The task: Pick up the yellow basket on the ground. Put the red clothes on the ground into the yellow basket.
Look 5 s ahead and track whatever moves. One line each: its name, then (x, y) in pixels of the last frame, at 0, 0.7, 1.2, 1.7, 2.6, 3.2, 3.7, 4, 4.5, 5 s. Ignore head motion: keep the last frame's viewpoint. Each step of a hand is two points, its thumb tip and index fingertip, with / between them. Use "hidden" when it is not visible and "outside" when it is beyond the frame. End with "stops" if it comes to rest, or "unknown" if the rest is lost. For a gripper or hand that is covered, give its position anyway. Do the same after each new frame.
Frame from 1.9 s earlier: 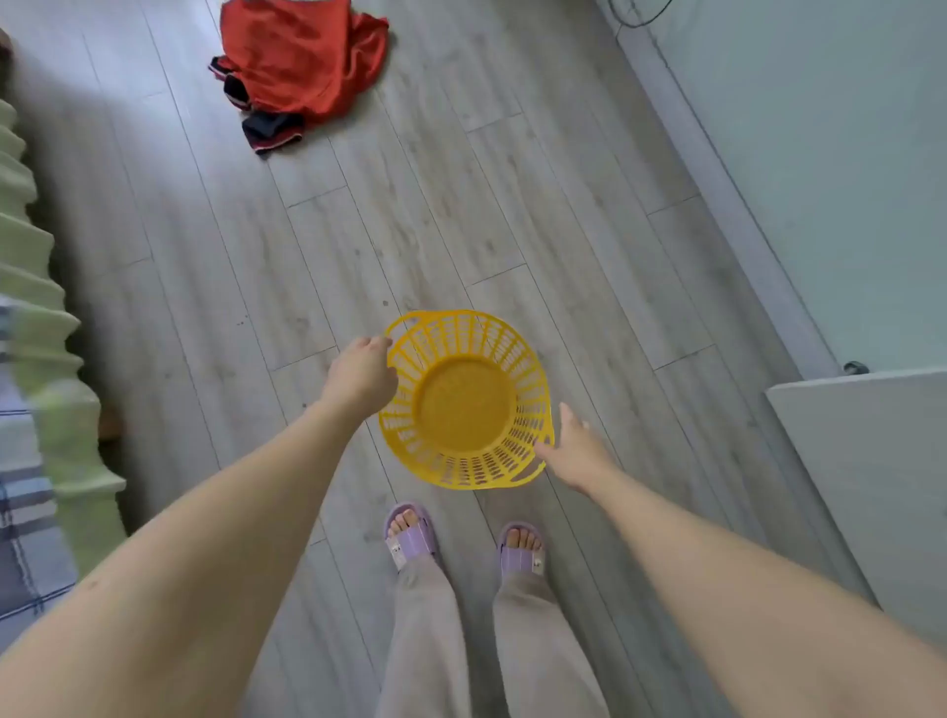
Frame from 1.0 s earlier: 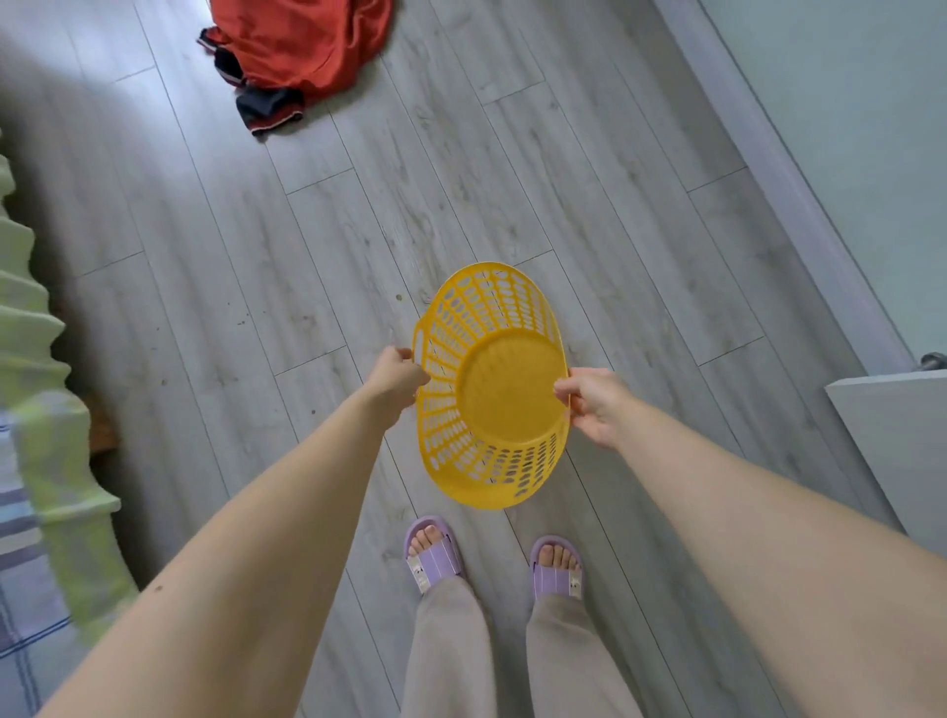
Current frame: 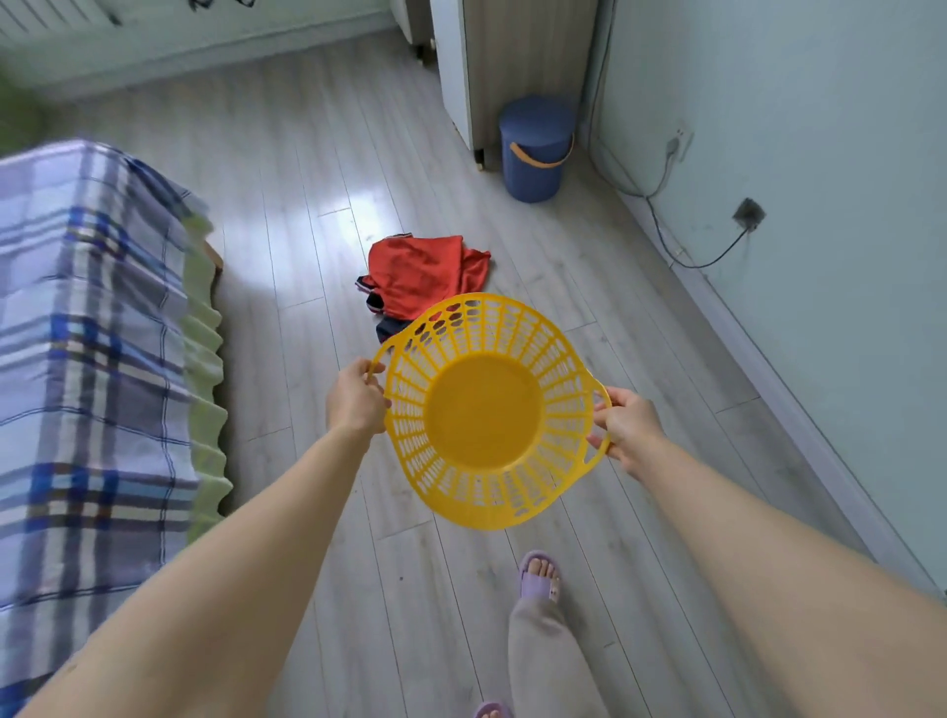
yellow plastic basket: (488, 410) (484, 268) (497, 249) (528, 270) (539, 275) stops
red garment with navy trim: (422, 277) (422, 277) (422, 277) (422, 277) (422, 277) (422, 277) (411, 239) (422, 183) (496, 161) (522, 221)
left hand: (363, 380)/(383, 370) (385, 198)/(397, 199) (436, 172)/(444, 172) (485, 215)/(484, 219) (403, 242)/(400, 241) (406, 269)/(377, 273) (415, 221)/(409, 216) (417, 161)/(413, 154) (495, 135)/(490, 136) (501, 218)/(500, 215)
right hand: (597, 412)/(592, 390) (575, 245)/(566, 240) (559, 217)/(549, 219) (570, 233)/(568, 236) (448, 216)/(436, 209) (427, 275)/(441, 269) (420, 204)/(410, 214) (424, 150)/(417, 156) (517, 123)/(498, 128) (550, 203)/(547, 212)

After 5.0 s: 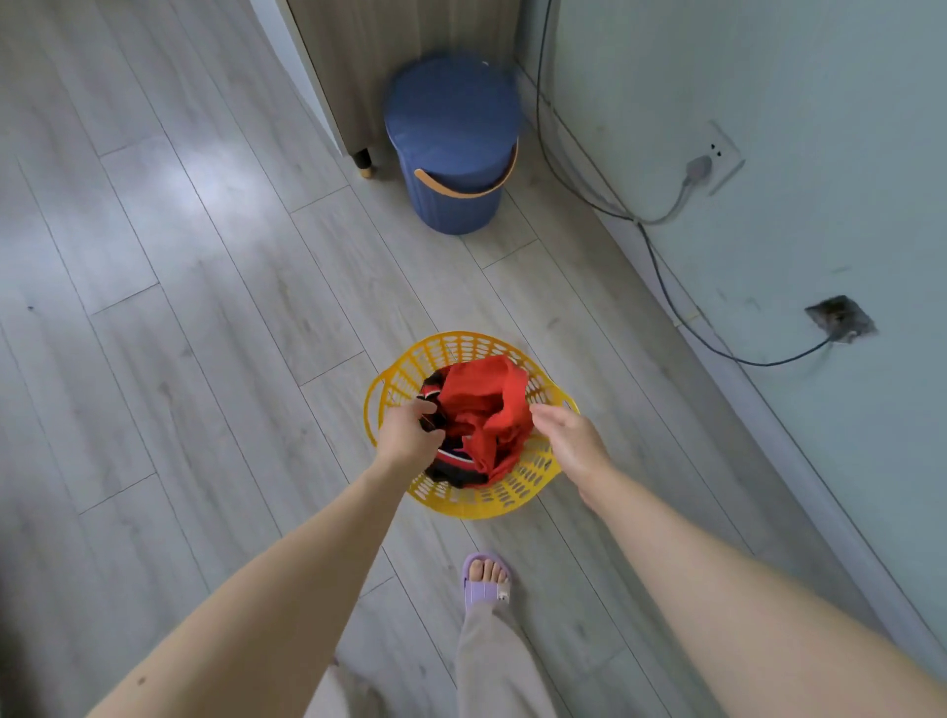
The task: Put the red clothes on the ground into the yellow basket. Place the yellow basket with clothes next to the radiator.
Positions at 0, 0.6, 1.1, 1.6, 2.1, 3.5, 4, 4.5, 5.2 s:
yellow plastic basket: (471, 426) (469, 425) (393, 422) outside outside outside outside outside outside
red garment with navy trim: (476, 420) (470, 422) (395, 421) outside outside outside outside outside outside
left hand: (436, 431)/(431, 404) (400, 416)/(398, 395) (292, 413)/(287, 372) outside outside unknown
right hand: (532, 417)/(524, 412) (541, 425)/(565, 413) (474, 404)/(483, 409) outside outside outside outside outside outside

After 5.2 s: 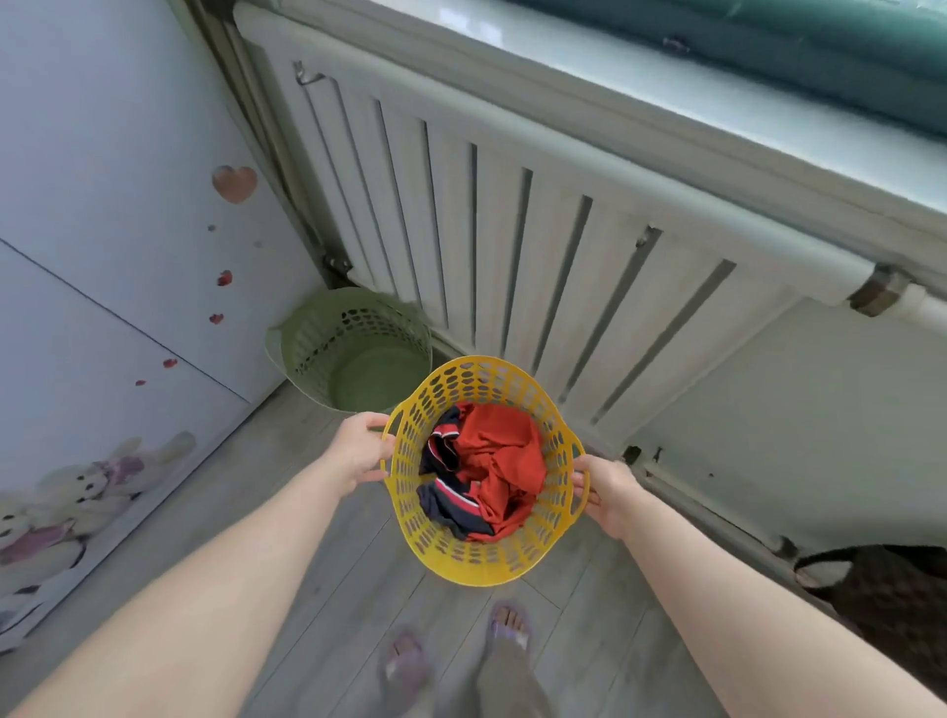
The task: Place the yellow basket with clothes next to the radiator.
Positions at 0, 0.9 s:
yellow plastic basket: (482, 471) (477, 438)
red garment with navy trim: (482, 471) (475, 438)
left hand: (391, 453)/(393, 423) (431, 425)/(431, 403)
right hand: (570, 467)/(565, 469) (525, 450)/(528, 453)

